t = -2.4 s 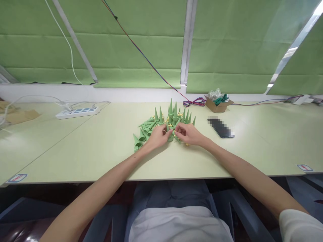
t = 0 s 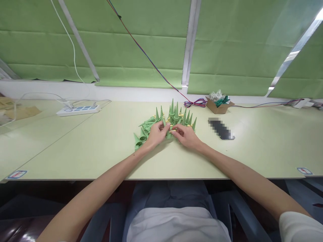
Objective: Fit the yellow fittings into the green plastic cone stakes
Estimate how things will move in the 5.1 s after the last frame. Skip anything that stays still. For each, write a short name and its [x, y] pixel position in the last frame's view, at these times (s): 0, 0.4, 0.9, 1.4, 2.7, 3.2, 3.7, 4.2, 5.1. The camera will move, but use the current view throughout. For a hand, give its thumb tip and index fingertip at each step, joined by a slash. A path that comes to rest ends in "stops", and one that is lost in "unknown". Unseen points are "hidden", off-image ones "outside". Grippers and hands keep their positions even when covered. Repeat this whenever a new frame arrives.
green cone stake assembly: [170, 134] [171, 133] [172, 130] [173, 128] [173, 129] [175, 129] [174, 128] [175, 129] [175, 124]
left hand: [171, 123]/[169, 130] [172, 124]/[168, 132] [165, 119]/[171, 124] [173, 123]/[169, 135] [174, 122]/[170, 133] [175, 127]/[174, 128] [171, 122]/[170, 135] [176, 127]/[172, 135] [171, 121]/[172, 133]
right hand: [172, 132]/[172, 132] [174, 131]/[179, 138] [176, 126]/[179, 133] [178, 125]/[178, 130] [177, 126]/[178, 131] [178, 124]/[184, 132] [179, 123]/[180, 130] stops

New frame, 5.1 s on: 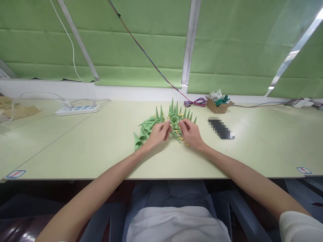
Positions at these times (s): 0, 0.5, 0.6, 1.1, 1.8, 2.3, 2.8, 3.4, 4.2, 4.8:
left hand: [171, 120]/[171, 133] [174, 123]/[175, 134] [176, 126]/[175, 134] [175, 130]/[179, 124] [174, 123]/[175, 135] [177, 130]/[172, 135] [176, 128]/[175, 126] [175, 127]/[173, 121] [175, 128]/[173, 123] [177, 129]/[173, 126]
right hand: [180, 122]/[181, 129] [179, 124]/[182, 131] [180, 123]/[184, 131] [180, 122]/[184, 131] [178, 124]/[181, 131] [179, 123]/[185, 132] [178, 122]/[182, 132] [176, 127]/[180, 133] [175, 128]/[180, 133] [174, 131]/[181, 136]

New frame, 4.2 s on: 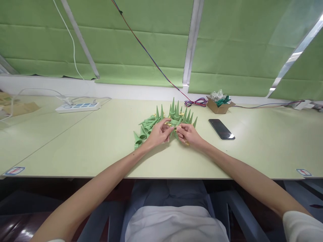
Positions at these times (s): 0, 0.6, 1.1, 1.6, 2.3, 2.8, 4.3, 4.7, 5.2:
green cone stake assembly: [174, 126] [173, 128] [173, 129] [174, 128] [172, 130] [175, 131] [175, 135] stops
left hand: [176, 128]/[174, 123] [177, 129]/[174, 125] [177, 128]/[173, 126] [177, 128]/[174, 124] [176, 127]/[174, 125] [178, 129]/[180, 130] stops
right hand: [175, 127]/[181, 133] [174, 130]/[181, 136] [175, 130]/[181, 136] [175, 128]/[180, 134] [173, 130]/[178, 137] [177, 124]/[178, 136] [177, 128]/[174, 130] stops

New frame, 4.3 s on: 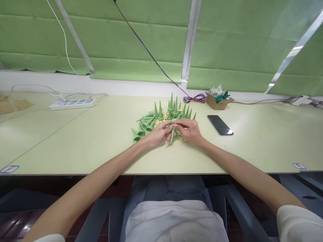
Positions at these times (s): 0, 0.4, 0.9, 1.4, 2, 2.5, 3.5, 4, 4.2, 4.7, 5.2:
left hand: [176, 127]/[179, 123] [177, 127]/[179, 123] [176, 127]/[179, 124] [177, 129]/[176, 117] [170, 134]/[172, 124] [170, 132]/[171, 129] [169, 127]/[171, 128] [169, 127]/[171, 128] [171, 126]/[171, 129] [175, 126]/[174, 133] [175, 129]/[173, 135]
right hand: [175, 124]/[172, 126] [175, 124]/[172, 126] [175, 124]/[172, 126] [174, 124]/[172, 124] [179, 120]/[179, 125] [180, 127]/[184, 132] [183, 132]/[186, 135] [182, 131]/[186, 135] [179, 130]/[184, 133] [174, 131]/[180, 134] [173, 133]/[178, 135]

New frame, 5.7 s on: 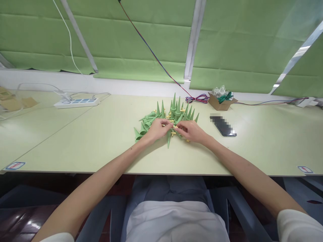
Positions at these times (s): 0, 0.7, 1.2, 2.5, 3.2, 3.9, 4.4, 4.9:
left hand: [174, 124]/[173, 130] [173, 130]/[174, 127] [171, 125]/[173, 125] [175, 129]/[175, 122] stops
right hand: [176, 129]/[178, 132] [177, 125]/[176, 126] [178, 123]/[178, 125] [176, 126]/[177, 129] [176, 126]/[175, 128] [176, 125]/[179, 131] [177, 122]/[183, 133] [176, 125]/[178, 128]

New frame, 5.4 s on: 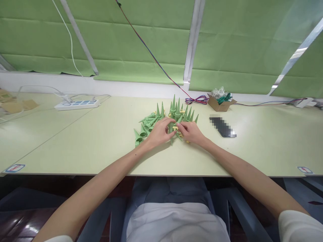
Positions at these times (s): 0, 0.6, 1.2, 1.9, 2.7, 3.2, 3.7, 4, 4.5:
right hand: [177, 124]/[184, 133] [176, 127]/[178, 130] [175, 125]/[179, 131] [177, 124]/[184, 133] [176, 125]/[181, 132] [177, 123]/[183, 132] [176, 127]/[177, 130] [176, 125]/[183, 132] [177, 124]/[185, 132]

